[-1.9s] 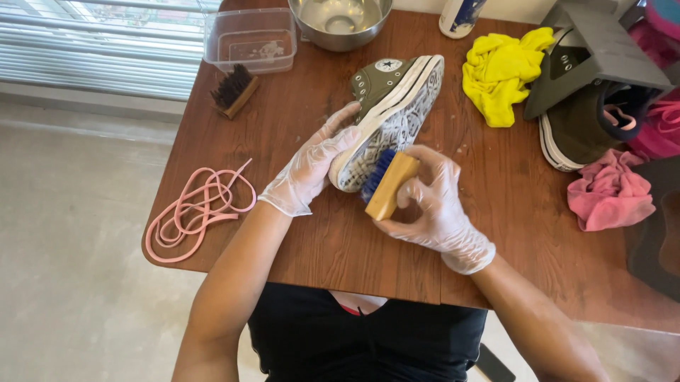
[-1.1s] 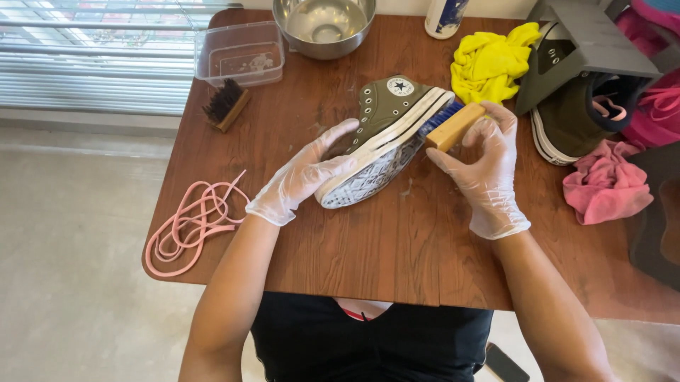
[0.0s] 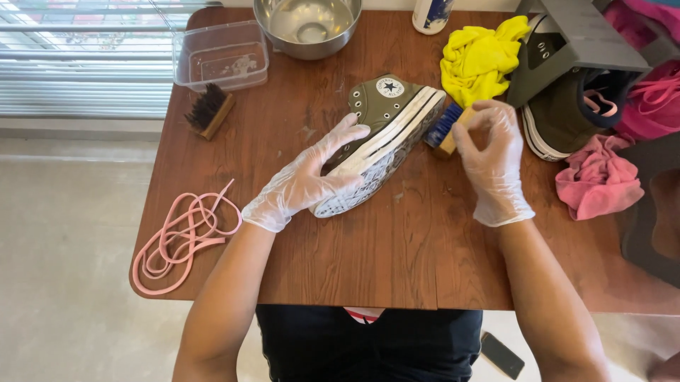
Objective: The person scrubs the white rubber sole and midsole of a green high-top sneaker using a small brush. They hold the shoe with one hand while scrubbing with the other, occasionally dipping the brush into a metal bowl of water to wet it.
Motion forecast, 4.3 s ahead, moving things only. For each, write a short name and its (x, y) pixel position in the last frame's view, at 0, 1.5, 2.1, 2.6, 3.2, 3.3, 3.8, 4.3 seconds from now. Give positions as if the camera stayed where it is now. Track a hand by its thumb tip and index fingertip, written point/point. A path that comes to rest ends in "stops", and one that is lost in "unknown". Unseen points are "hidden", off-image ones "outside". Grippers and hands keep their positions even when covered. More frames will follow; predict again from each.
green high-top sneaker with white sole: (377, 143) (372, 148) (370, 148) stops
wooden brush with blue bristles: (449, 128) (489, 71) (486, 66) (505, 91) (483, 39) (483, 29) (484, 7) (478, 55)
yellow cloth: (479, 59) (479, 59) (479, 59) (479, 59) (476, 50) (476, 48) (467, 46) (477, 48)
left hand: (362, 183)/(368, 127) (347, 187)/(362, 139) (339, 189)/(360, 138) (334, 192)/(355, 140) (335, 191)/(358, 149) (334, 190)/(358, 149) (328, 191)/(357, 148) (335, 192)/(356, 151)
right hand: (453, 125)/(475, 128) (504, 72)/(508, 74) (498, 67)/(511, 74) (507, 96)/(532, 96) (494, 39)/(507, 44) (494, 29)/(507, 38) (496, 7)/(511, 13) (487, 48)/(505, 50)

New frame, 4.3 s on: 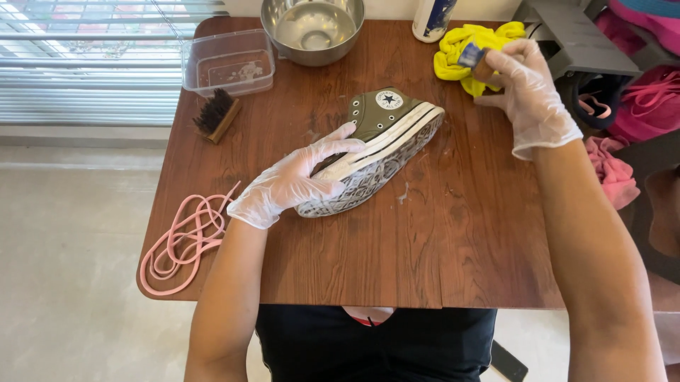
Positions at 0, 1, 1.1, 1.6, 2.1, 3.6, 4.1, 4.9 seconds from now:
wooden brush with blue bristles: (478, 60) (492, 101) (488, 104) (481, 109) (463, 117) (426, 127) (429, 123) (379, 182)
left hand: (345, 189)/(364, 151) (346, 194)/(364, 145) (346, 193)/(365, 144) (346, 194)/(360, 140) (346, 193)/(357, 137) (362, 202)/(361, 136) (362, 202)/(359, 135) (357, 210)/(362, 137)
right hand: (487, 54)/(504, 56) (479, 119)/(517, 105) (473, 124)/(514, 105) (456, 135)/(502, 111) (439, 144)/(490, 120) (402, 151)/(448, 150) (406, 143)/(453, 141) (358, 225)/(413, 204)

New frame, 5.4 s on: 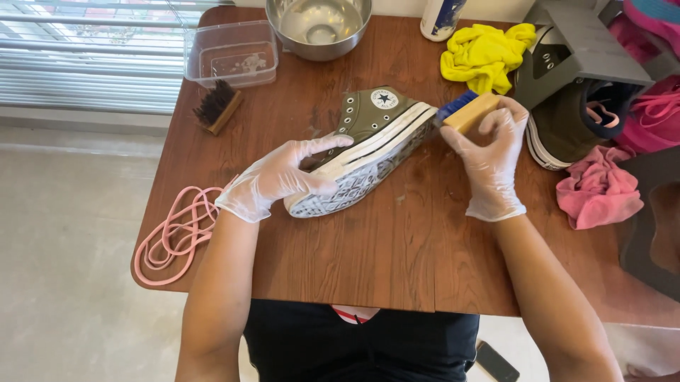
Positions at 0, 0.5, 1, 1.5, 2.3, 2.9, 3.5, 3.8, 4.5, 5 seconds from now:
wooden brush with blue bristles: (467, 111) (450, 119) (436, 126) (425, 135) (404, 145) (463, 116) (434, 129) (445, 123) (461, 115) (463, 114)
right hand: (443, 128)/(492, 136) (421, 146)/(468, 146) (415, 158)/(448, 148) (405, 162)/(442, 153) (383, 179)/(427, 166) (435, 140)/(477, 143) (406, 161)/(447, 151) (414, 154)/(455, 152) (432, 139)/(474, 142) (437, 143)/(479, 143)

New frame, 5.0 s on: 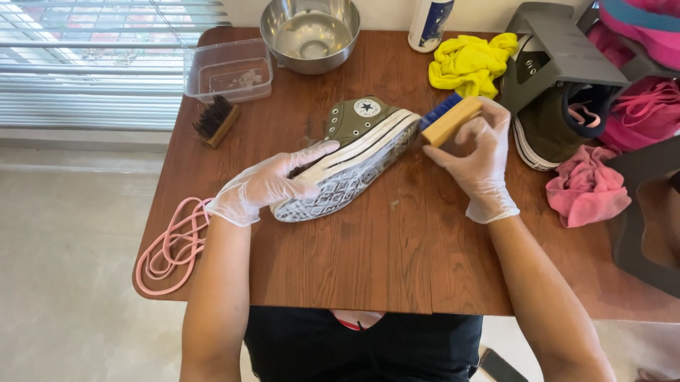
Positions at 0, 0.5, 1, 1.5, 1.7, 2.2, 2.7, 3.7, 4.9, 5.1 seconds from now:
wooden brush with blue bristles: (449, 119) (444, 123) (462, 107) (444, 113) (449, 110) (446, 108) (443, 116) (453, 111) (437, 129) (409, 148)
left hand: (324, 199)/(336, 145) (319, 195)/(332, 143) (312, 195)/(326, 144) (312, 193)/(326, 142) (311, 192)/(325, 142) (312, 187)/(329, 145) (311, 189)/(331, 146) (315, 189)/(335, 146) (309, 193)/(323, 145) (308, 192)/(320, 144)
right hand: (426, 147)/(466, 146) (427, 153)/(461, 149) (435, 134)/(473, 138) (427, 144)/(457, 141) (431, 142)/(463, 141) (432, 139)/(457, 137) (434, 151)/(460, 146) (449, 148)/(467, 145) (420, 159)/(462, 153) (396, 182)/(434, 168)

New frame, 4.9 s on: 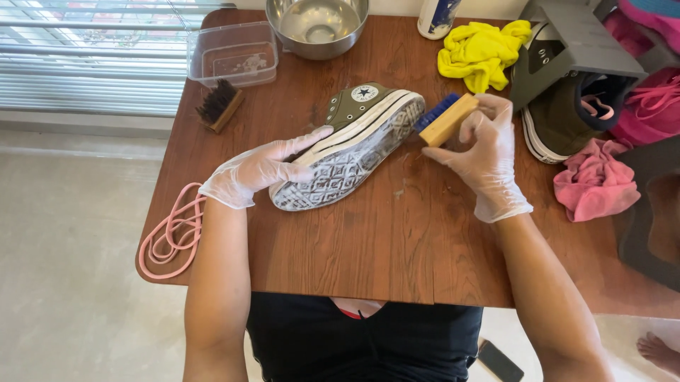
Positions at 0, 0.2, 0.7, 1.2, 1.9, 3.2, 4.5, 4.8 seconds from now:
wooden brush with blue bristles: (446, 119) (417, 137) (417, 125) (447, 107) (385, 150) (377, 156) (428, 116) (407, 125)
left hand: (314, 181)/(329, 132) (313, 180)/(327, 132) (316, 181)/(330, 131) (327, 189)/(340, 136) (349, 184)/(350, 126) (331, 176)/(340, 129) (340, 174)/(339, 121) (327, 172)/(337, 119)
right hand: (427, 149)/(471, 144) (402, 172)/(442, 159) (400, 157)/(441, 153) (421, 133)/(464, 139) (369, 186)/(413, 174) (375, 173)/(425, 141) (412, 144)/(451, 132) (394, 156)/(432, 143)

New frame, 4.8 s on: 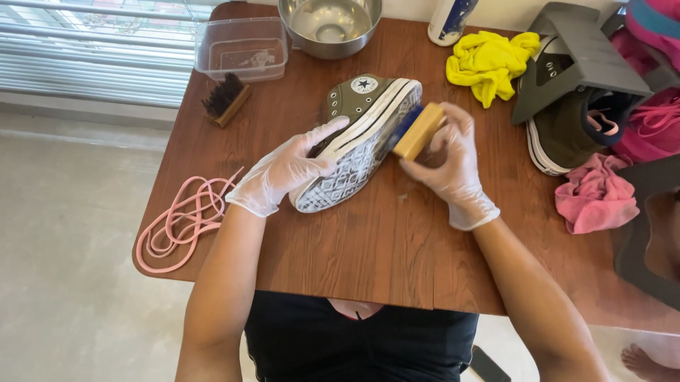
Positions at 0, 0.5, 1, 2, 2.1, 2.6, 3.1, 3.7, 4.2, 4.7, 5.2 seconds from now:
green high-top sneaker with white sole: (356, 141) (357, 140) (361, 140) (371, 133) (371, 136) (371, 138) (371, 135) (385, 137) stops
wooden brush with blue bristles: (415, 131) (401, 149) (409, 138) (362, 184) (398, 151) (414, 138) (409, 139) (483, 114) (479, 114) (463, 114) (455, 118)
left hand: (335, 174)/(347, 121) (340, 174)/(347, 123) (347, 173)/(351, 126) (360, 156)/(364, 123) (358, 156)/(363, 123) (358, 159)/(361, 124) (356, 155)/(360, 122) (364, 187)/(368, 119) (363, 198)/(375, 134) (370, 195)/(371, 116) (360, 212)/(376, 126)
right hand: (401, 161)/(439, 150) (385, 182)/(422, 169) (387, 169)/(428, 163) (347, 225)/(395, 207) (371, 185)/(422, 178) (389, 169)/(438, 173) (385, 170)/(430, 166) (452, 143)/(500, 137) (446, 136)/(491, 118) (434, 141)/(474, 106) (431, 146)/(463, 106)

